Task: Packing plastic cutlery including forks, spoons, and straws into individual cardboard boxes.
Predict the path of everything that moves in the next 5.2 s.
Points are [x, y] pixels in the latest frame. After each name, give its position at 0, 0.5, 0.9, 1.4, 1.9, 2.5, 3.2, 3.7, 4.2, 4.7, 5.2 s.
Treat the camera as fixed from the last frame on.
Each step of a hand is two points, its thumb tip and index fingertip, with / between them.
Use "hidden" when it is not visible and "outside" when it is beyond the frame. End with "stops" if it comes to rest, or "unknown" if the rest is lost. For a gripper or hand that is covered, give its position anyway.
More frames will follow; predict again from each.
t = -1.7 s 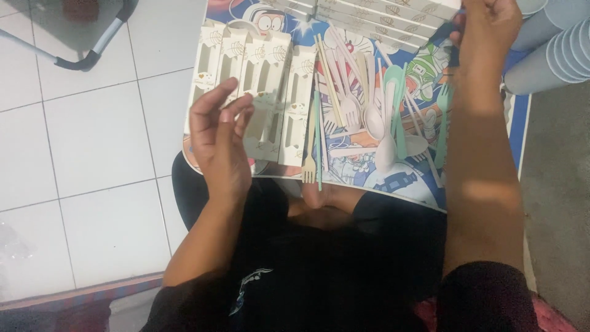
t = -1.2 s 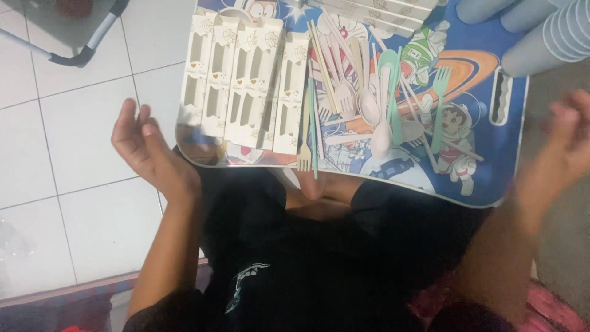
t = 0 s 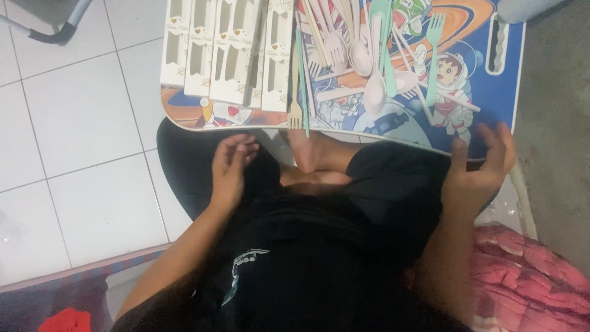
left hand: [242, 147]/[245, 138] [275, 156]/[280, 145] [252, 131]/[252, 126] [257, 148]/[263, 130] [264, 105]/[244, 72] [266, 90]/[245, 54] [260, 88]/[216, 49] [150, 68]/[176, 77] [161, 54]/[186, 67] [181, 58]/[167, 64] [132, 16]/[164, 33]
right hand: [460, 139]/[483, 129] [466, 134]/[498, 122] [499, 144]/[507, 119] [480, 152]/[490, 130] [475, 163]/[486, 139] [475, 140]/[489, 125] [478, 144]/[504, 118] [516, 100]/[511, 92] [515, 81]/[505, 86] [520, 75]/[508, 82] [525, 69]/[515, 77]

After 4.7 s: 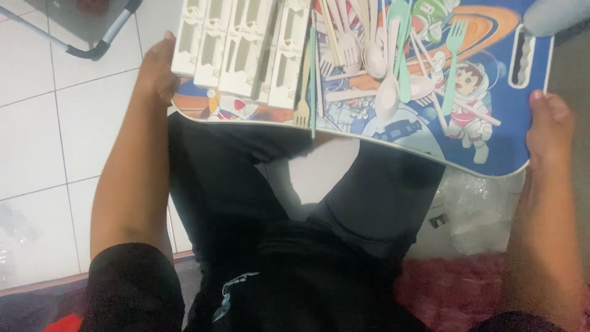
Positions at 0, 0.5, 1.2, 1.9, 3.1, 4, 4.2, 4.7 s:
blue cartoon lap table: [364, 57] [365, 44] [363, 33] stops
cream windowed cardboard box: [249, 39] [249, 39] [249, 39] [249, 39] [249, 39] outside outside outside
left hand: [199, 49]/[185, 53] [157, 2]/[185, 23] [155, 28]/[184, 62] [169, 23]/[194, 54] [183, 6]/outside [270, 21]/outside [278, 7]/outside [318, 46]/[320, 1]
right hand: [539, 92]/[526, 99] [544, 84]/[534, 92] [531, 101]/[521, 102] [522, 104]/[515, 106] unknown

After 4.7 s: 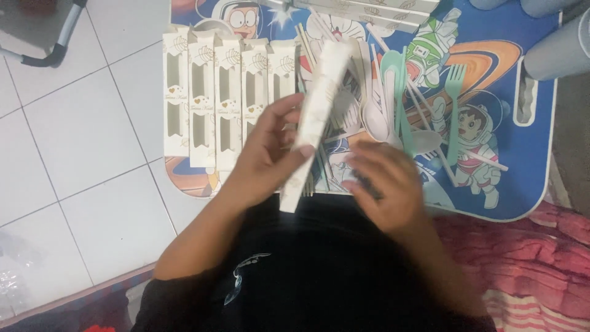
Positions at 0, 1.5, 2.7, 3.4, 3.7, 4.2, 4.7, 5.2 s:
cream windowed cardboard box: [315, 124] [336, 173] [271, 155] [254, 157] [266, 160] [276, 168] [287, 172] [305, 177]
mint green plastic spoon: [400, 101] [400, 101] [400, 101] [399, 101] [406, 90] [420, 77] [485, 48] [473, 105]
left hand: [312, 151]/[307, 100] [336, 180]/[343, 159] [273, 151]/[288, 140] [247, 137]/[269, 135] [262, 142]/[280, 131] [276, 150]/[298, 136] [290, 155]/[307, 152] [318, 165]/[336, 143]
right hand: [344, 183]/[348, 161] [400, 143]/[392, 131] [456, 106]/[460, 113] [401, 66]/[405, 72] [419, 48]/[421, 54] [445, 32]/[449, 26] [559, 41]/[565, 10] [553, 80]/[542, 65]

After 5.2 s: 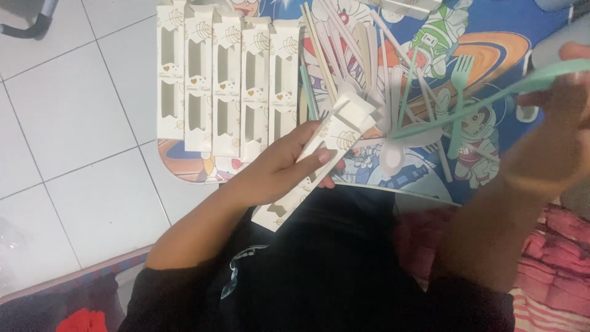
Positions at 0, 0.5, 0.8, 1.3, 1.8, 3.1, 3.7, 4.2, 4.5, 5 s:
cream windowed cardboard box: [310, 166] [325, 174] [324, 175] [321, 170] [326, 177] [327, 177] [328, 174] [325, 181] [319, 179] [315, 176]
mint green plastic spoon: [493, 98] [454, 120] [447, 129] [443, 133] [454, 132] [364, 151] [350, 154] [348, 161] [344, 163] [335, 153]
left hand: [327, 155]/[345, 132] [343, 168]/[350, 119] [342, 167]/[345, 107] [341, 156]/[352, 99] [348, 172]/[345, 128] [351, 169]/[351, 148] [350, 170]/[358, 134] [344, 168]/[354, 146] [341, 164]/[350, 140] [334, 158]/[342, 134]
right hand: [576, 75]/[563, 60] [569, 164]/[547, 112] [514, 131]/[524, 130] [530, 148]/[534, 148] [544, 178]/[531, 122] [403, 123]/[404, 119] [395, 115]/[400, 106] [390, 118]/[393, 111] [443, 96]/[445, 87] [468, 86]/[483, 84]

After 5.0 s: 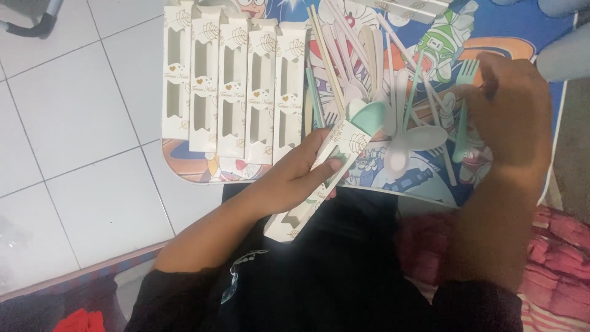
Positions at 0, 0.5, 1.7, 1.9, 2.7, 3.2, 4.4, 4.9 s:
cream windowed cardboard box: [319, 177] [320, 178] [329, 174] [333, 177] stops
mint green plastic spoon: [340, 155] [343, 157] [347, 149] [352, 158] [353, 167] [353, 168] [337, 180] [335, 183]
mint green plastic fork: [463, 109] [462, 93] [488, 114] [487, 112] [420, 116] [407, 121] [347, 168] [340, 176]
left hand: [339, 160]/[346, 137] [341, 162]/[351, 136] [347, 158]/[358, 140] [350, 162]/[361, 138] [354, 173]/[362, 147] [354, 172]/[362, 145] stops
right hand: [470, 90]/[486, 89] [476, 98]/[478, 89] [539, 106]/[562, 109] [550, 101]/[560, 94] [451, 88]/[486, 70] [434, 86]/[460, 67] [383, 127]/[380, 122] [379, 128]/[374, 125]

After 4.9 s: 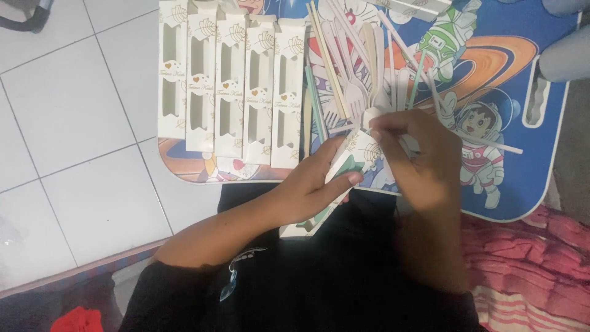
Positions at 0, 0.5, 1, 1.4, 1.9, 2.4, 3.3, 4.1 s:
mint green plastic spoon: [336, 184] [335, 185] [335, 187] [336, 187] [338, 189] [338, 190] [342, 195] [344, 190]
mint green plastic fork: [341, 177] [338, 181] [338, 185] [339, 185] [340, 187] [340, 188] [345, 193] [348, 187]
left hand: [355, 175]/[361, 141] [356, 174]/[356, 141] [356, 179]/[363, 139] [359, 180]/[366, 137] [360, 184]/[369, 147] [359, 183]/[369, 144] [369, 201]/[383, 160] [366, 203]/[378, 147]
right hand: [381, 128]/[376, 125] [383, 133]/[375, 126] [368, 152]/[377, 136] [368, 155]/[379, 126] [361, 164]/[373, 132] [363, 171]/[373, 127] [375, 179]/[366, 135] [380, 166]/[394, 125]

